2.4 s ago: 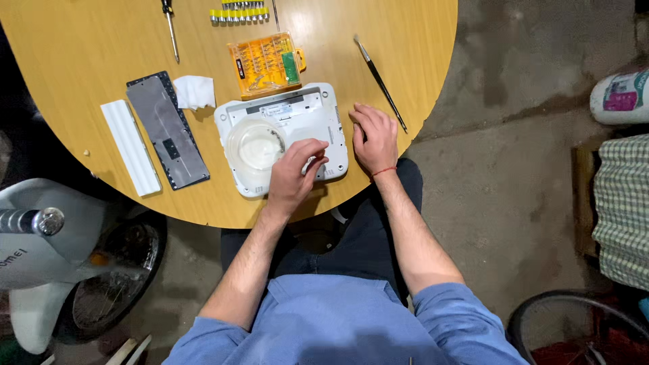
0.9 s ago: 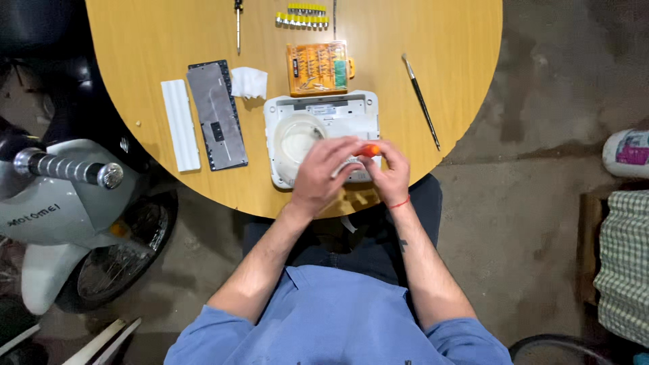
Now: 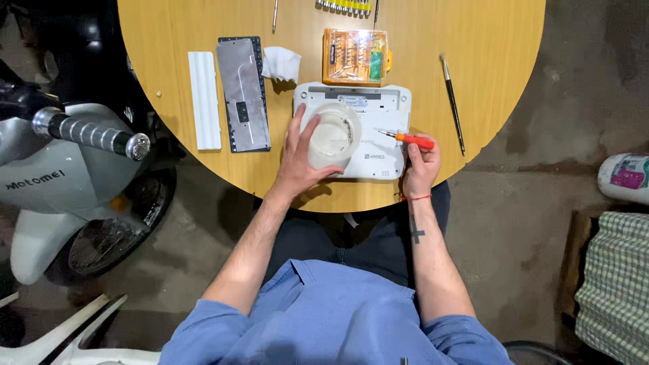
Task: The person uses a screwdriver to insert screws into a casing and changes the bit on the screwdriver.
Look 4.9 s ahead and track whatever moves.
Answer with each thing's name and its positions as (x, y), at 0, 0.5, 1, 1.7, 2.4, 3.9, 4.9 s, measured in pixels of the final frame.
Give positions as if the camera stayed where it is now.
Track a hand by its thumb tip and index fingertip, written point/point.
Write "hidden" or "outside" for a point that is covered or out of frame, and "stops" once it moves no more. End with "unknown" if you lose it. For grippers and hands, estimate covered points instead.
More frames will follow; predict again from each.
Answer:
orange-handled screwdriver: (409, 139) (410, 142) (409, 137) (408, 142) (416, 140) (433, 141) (420, 140)
clear round plastic container: (332, 135) (289, 109) (251, 105) stops
left hand: (346, 174)/(317, 113) (313, 134)/(265, 84) (285, 128)/(227, 84) (301, 153)/(293, 145) (314, 150)/(311, 142) (310, 145)/(308, 136) (309, 152)/(307, 142)
right hand: (414, 142)/(420, 135) (413, 145)/(419, 134) (410, 143)/(424, 138) (412, 145)/(407, 139) (426, 149)/(419, 141) (448, 150)/(435, 139) (434, 147)/(423, 139)

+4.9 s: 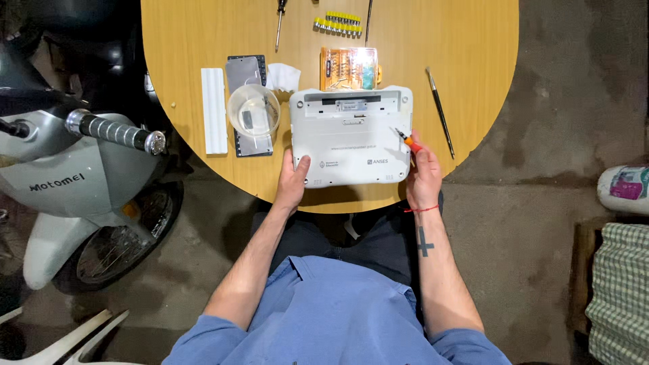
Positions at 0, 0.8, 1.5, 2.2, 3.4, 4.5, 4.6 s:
orange-handled screwdriver: (410, 142) (399, 147) (404, 139) (402, 135) (401, 126) (360, 135) (358, 135)
clear round plastic container: (253, 112) (253, 112) (253, 112) (294, 126) (330, 146) stops
left hand: (307, 154)/(306, 146) (313, 157)/(306, 166) (303, 154)/(293, 155) (301, 153)/(293, 151) (292, 142)/(295, 123) (295, 142)/(301, 127) (295, 142)/(301, 127)
right hand: (423, 148)/(413, 141) (408, 152)/(402, 148) (408, 143)/(404, 137) (405, 138)/(404, 133) (402, 130)/(410, 119) (357, 138)/(362, 129) (355, 137)/(359, 129)

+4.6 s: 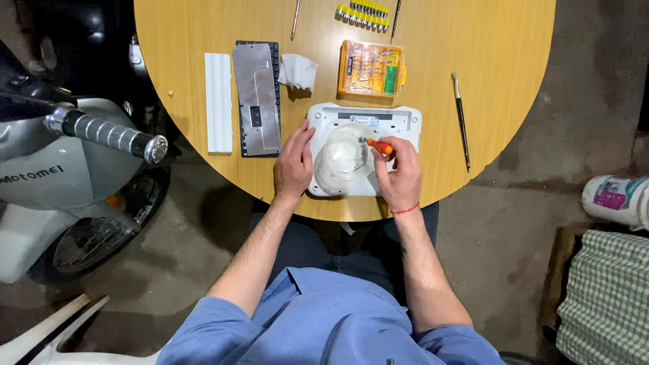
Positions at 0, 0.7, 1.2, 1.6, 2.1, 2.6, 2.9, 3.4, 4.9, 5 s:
orange-handled screwdriver: (379, 146) (383, 138) (394, 141) (387, 145) (389, 143) (388, 144) (387, 146) (392, 151) stops
left hand: (306, 145)/(314, 129) (306, 144)/(314, 130) (296, 141)/(304, 128) (337, 144)/(347, 139) (350, 145)/(356, 137) (348, 144)/(355, 138) (348, 144)/(353, 137) (347, 142)/(349, 139) (356, 148)/(355, 140) (356, 148)/(355, 140)
right hand: (375, 147)/(382, 140) (380, 142)/(390, 132) (401, 141)/(406, 138) (396, 144)/(398, 137) (397, 144)/(401, 137) (395, 145)/(400, 137) (391, 150)/(402, 138) (392, 157)/(407, 145) stops

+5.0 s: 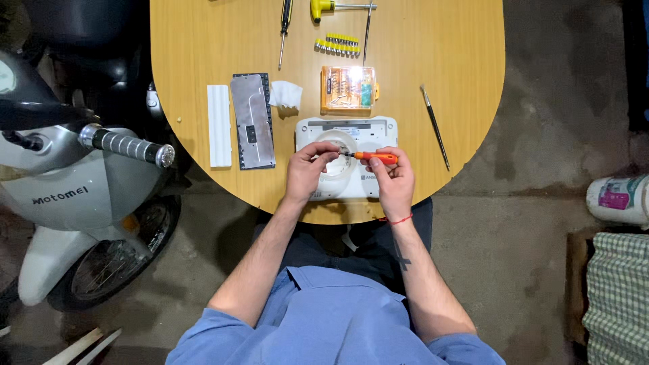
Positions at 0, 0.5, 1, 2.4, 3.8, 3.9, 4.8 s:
orange-handled screwdriver: (371, 156) (371, 156) (372, 159) (372, 156) (372, 132) (372, 132) (363, 127)
clear round plastic container: (334, 161) (334, 161) (334, 161) (334, 161) (264, 131) stops
left hand: (339, 151)/(337, 145) (340, 152)/(339, 146) (334, 147)/(335, 142) (339, 152)/(338, 140) (249, 136)/(234, 129) (250, 143)/(239, 135) (315, 167)/(306, 144)
right hand: (375, 159)/(382, 150) (373, 161)/(382, 149) (374, 164)/(384, 155) (374, 161)/(381, 151) (374, 133)/(382, 125) (373, 131)/(379, 125) (358, 125)/(364, 122)

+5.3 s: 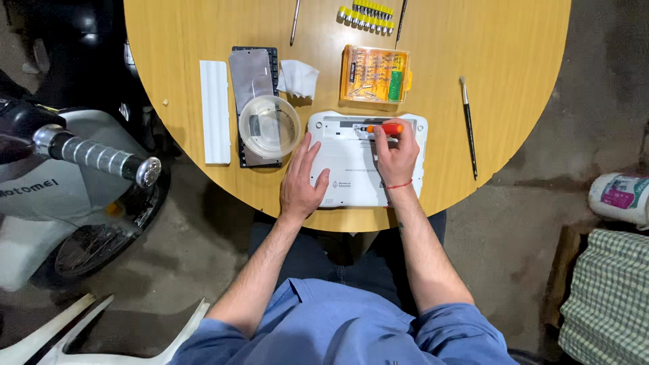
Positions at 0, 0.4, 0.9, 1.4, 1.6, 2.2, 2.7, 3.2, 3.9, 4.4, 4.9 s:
orange-handled screwdriver: (382, 129) (376, 125) (363, 123) hidden hidden hidden hidden hidden hidden hidden hidden
left hand: (327, 169)/(319, 143) (325, 170)/(320, 144) (327, 168)/(330, 147) (374, 124)/(374, 113) (367, 124)/(377, 115) (368, 131)/(373, 122) (371, 134)/(372, 130) (356, 126)/(373, 124) (361, 127)/(373, 124) (360, 129)/(373, 123) (374, 136)/(372, 126)
right hand: (378, 126)/(386, 123) (365, 125)/(375, 119) (347, 125)/(360, 119) (378, 124)/(388, 108) (432, 128)/(432, 120) (423, 141)/(423, 124) stops

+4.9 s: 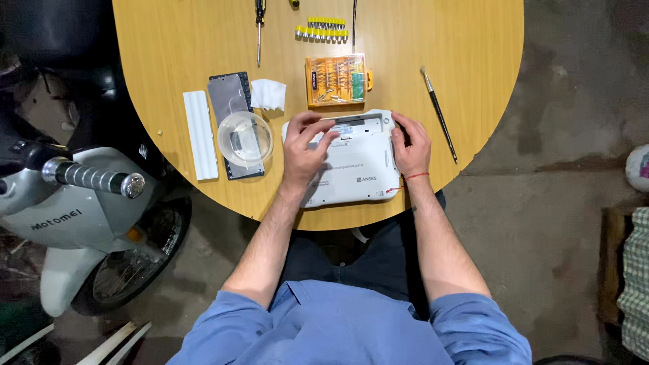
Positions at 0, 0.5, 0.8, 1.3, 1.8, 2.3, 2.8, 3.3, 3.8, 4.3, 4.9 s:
left hand: (336, 130)/(332, 121) (329, 129)/(329, 122) (331, 126)/(332, 118) (319, 121)/(330, 117) (325, 126)/(335, 120) (319, 126)/(332, 118) (323, 127)/(336, 116) (314, 125)/(323, 115) (316, 125)/(323, 115) stops

